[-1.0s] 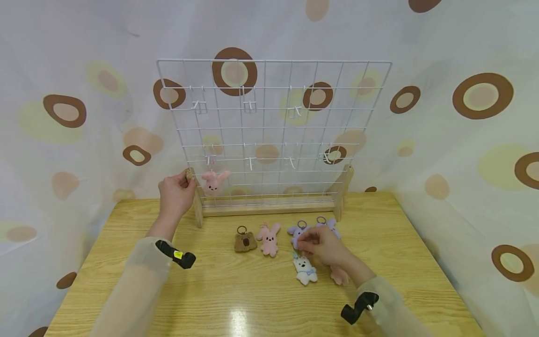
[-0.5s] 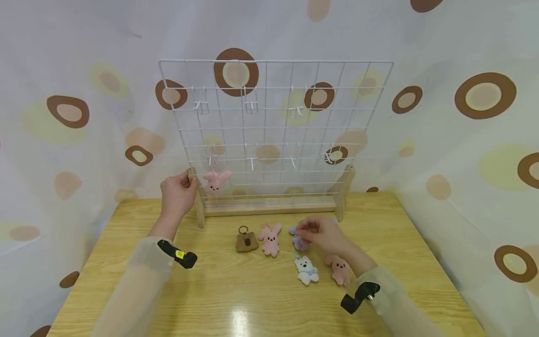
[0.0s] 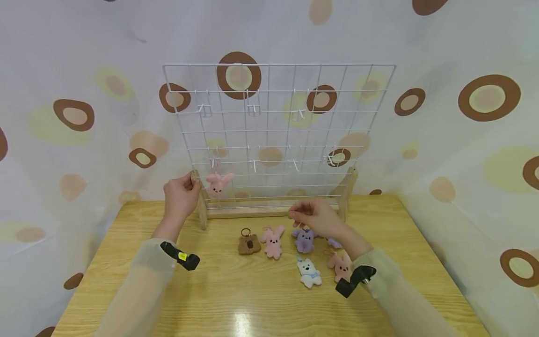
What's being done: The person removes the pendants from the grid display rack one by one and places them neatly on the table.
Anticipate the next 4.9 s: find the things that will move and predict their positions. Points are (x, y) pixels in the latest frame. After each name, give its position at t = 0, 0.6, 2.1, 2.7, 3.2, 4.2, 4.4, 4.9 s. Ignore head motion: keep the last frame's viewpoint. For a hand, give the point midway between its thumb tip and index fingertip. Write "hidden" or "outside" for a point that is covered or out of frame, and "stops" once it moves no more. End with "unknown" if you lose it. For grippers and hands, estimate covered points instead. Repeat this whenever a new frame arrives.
pink plush bunny pendant: (217, 186) (217, 186) (216, 187) (216, 187) (213, 190) (219, 192) (218, 194) (225, 201)
right hand: (296, 213) (278, 198) (227, 183) (220, 174) (220, 169) (221, 171) (221, 172) (225, 177)

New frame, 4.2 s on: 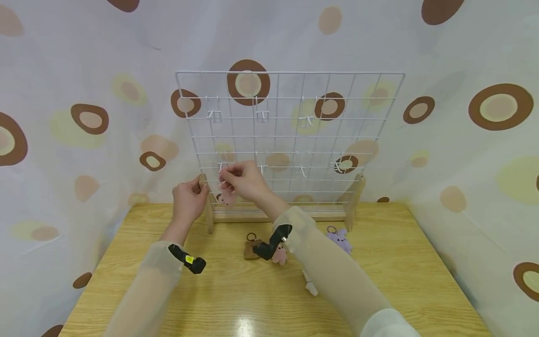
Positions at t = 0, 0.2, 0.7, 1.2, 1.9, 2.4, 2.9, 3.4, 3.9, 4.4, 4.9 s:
pink plush bunny pendant: (226, 196) (225, 198) (232, 205) (250, 219) (274, 235) (281, 250) (287, 269) (291, 298) (289, 297) (281, 289) (279, 288)
right hand: (229, 175) (229, 176) (233, 181) (251, 197) (278, 215) (286, 234) (292, 255) (295, 284) (289, 265) (284, 258) (278, 256)

